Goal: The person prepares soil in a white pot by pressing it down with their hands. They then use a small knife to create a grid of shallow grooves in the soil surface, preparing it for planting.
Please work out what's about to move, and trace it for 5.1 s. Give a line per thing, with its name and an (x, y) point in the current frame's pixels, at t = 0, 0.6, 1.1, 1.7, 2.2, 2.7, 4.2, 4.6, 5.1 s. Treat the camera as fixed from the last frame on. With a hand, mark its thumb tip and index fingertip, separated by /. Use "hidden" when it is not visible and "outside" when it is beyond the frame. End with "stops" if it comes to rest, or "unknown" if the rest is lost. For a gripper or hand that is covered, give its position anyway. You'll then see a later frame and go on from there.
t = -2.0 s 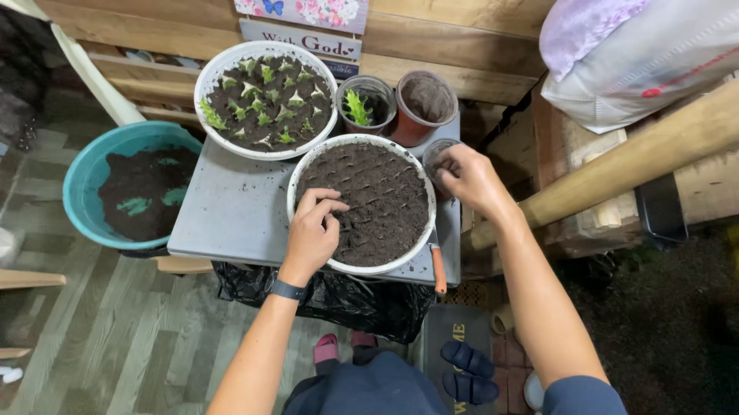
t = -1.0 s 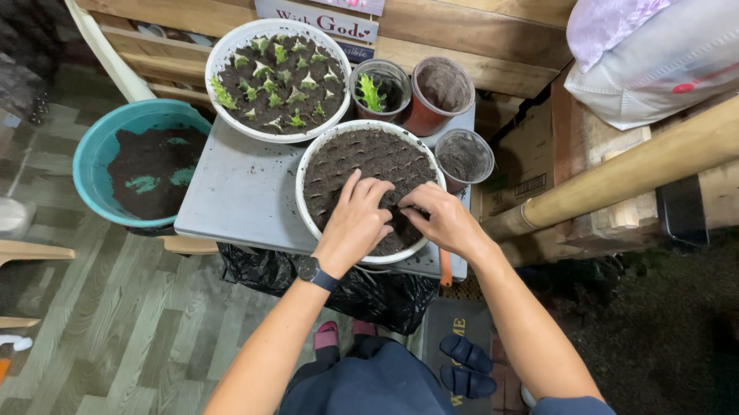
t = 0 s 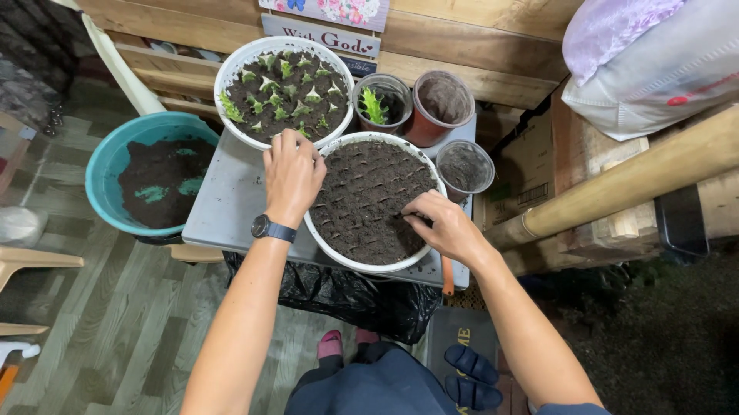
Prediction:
left hand: (317, 162)/(311, 160) (470, 153)/(469, 151) (338, 183)/(336, 168) (332, 185)/(321, 166) stops
right hand: (410, 222)/(407, 213) (421, 234)/(416, 219) (402, 233)/(399, 224) (390, 235)/(384, 227) (423, 206)/(416, 197) (451, 188)/(450, 185) (454, 171)/(454, 167) (454, 167)/(451, 169) (446, 184)/(438, 172)

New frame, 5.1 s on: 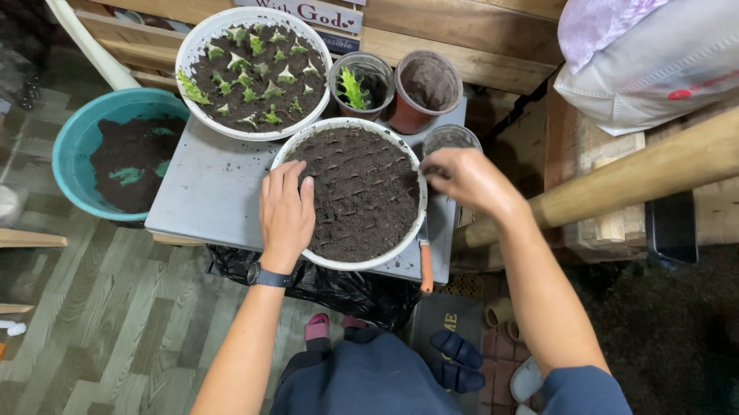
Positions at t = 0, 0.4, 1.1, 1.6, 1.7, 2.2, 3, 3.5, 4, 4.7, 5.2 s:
right hand: (434, 179)/(426, 166) (400, 219)/(395, 210) (399, 224)/(391, 216) (403, 221)/(396, 214) (405, 216)/(399, 205) (440, 172)/(428, 161) (439, 161)/(437, 161) (453, 153)/(455, 143) (403, 213)/(397, 206) (360, 261)/(351, 252) (360, 261)/(354, 254)

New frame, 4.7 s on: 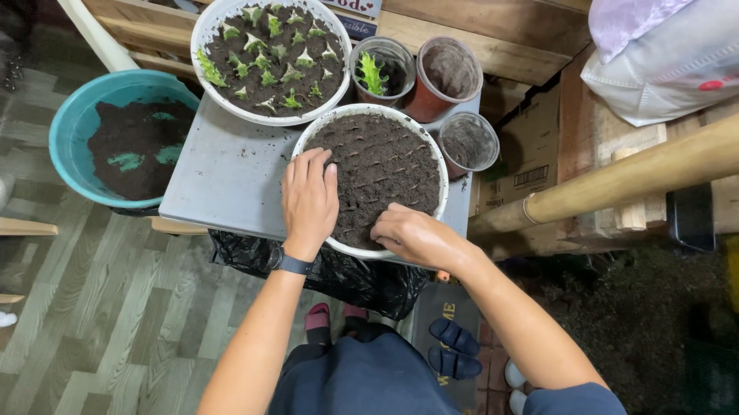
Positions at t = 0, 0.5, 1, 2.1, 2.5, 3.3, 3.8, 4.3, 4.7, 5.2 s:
small knife with orange handle: (442, 276) (442, 276) (442, 276) (442, 276) (442, 276) (442, 276) (442, 276) (442, 276) (449, 245) (522, 211)
right hand: (383, 246)/(375, 238) (384, 246)/(378, 240) (427, 207)/(421, 197) (457, 151)/(454, 147) (454, 149)/(450, 149) (475, 134)/(470, 125) (470, 137)/(474, 131) (458, 211)/(462, 205) (444, 244)/(456, 243) (495, 215)/(498, 202)

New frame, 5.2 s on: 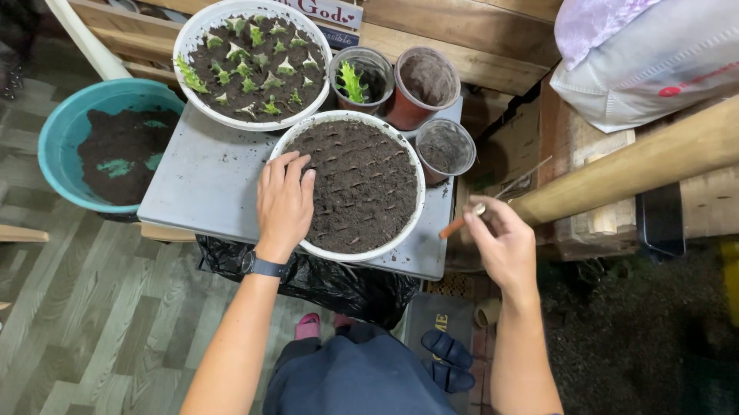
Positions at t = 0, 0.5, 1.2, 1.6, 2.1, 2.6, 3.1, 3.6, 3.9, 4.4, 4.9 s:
small knife with orange handle: (482, 207) (430, 157) (473, 142) (493, 170) (463, 163) (436, 167) (434, 166) stops
left hand: (311, 173)/(306, 158) (311, 174)/(307, 162) (312, 174)/(309, 159) (412, 211)/(404, 183) (427, 204)/(418, 195) (405, 208)/(396, 200) (404, 209)/(396, 202) (403, 208)/(395, 199) (404, 206)/(397, 198) (403, 206)/(396, 198) (398, 205)/(392, 196)
right hand: (468, 216)/(471, 204) (416, 167)/(423, 152) (458, 151)/(467, 136) (479, 176)/(480, 171) (469, 224)/(470, 209) (390, 281)/(392, 243) (449, 196)/(465, 171) (437, 200)/(444, 179) (427, 214)/(433, 189) (437, 207)/(446, 185) (438, 216)/(442, 192)

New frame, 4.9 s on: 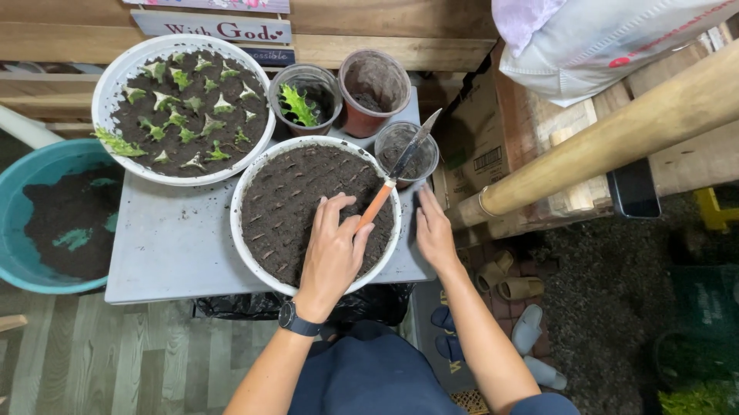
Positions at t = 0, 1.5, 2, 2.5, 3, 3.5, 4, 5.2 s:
small knife with orange handle: (391, 180) (410, 188) (395, 187) (382, 176) (379, 180) (355, 196) (343, 205) (349, 193)
left hand: (369, 227)/(361, 218) (278, 206)/(272, 190) stops
right hand: (414, 216)/(412, 191) (396, 197)/(399, 182) (384, 198)/(378, 186) (372, 190)/(376, 176) (365, 191)/(375, 180) (344, 205)/(349, 198) (335, 214)/(352, 209) (340, 203)/(350, 187)

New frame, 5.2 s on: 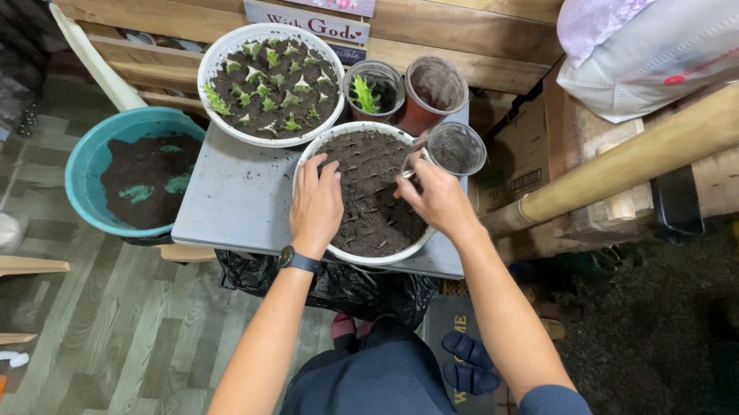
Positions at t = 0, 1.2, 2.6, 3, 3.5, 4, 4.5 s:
small knife with orange handle: (409, 172) (376, 184) (367, 169) (358, 169) (352, 173) (356, 163) (344, 177)
left hand: (338, 176)/(334, 165) (335, 173)/(333, 162) (333, 173)/(332, 162) (331, 173)/(330, 161) (328, 171)/(329, 160) (310, 181)/(320, 153) (306, 203)/(315, 172)
right hand: (399, 180)/(411, 167) (370, 193)/(382, 181) (361, 176)/(372, 168) (353, 181)/(363, 166) (348, 181)/(357, 167) (343, 179)/(349, 153) (332, 192)/(343, 177)

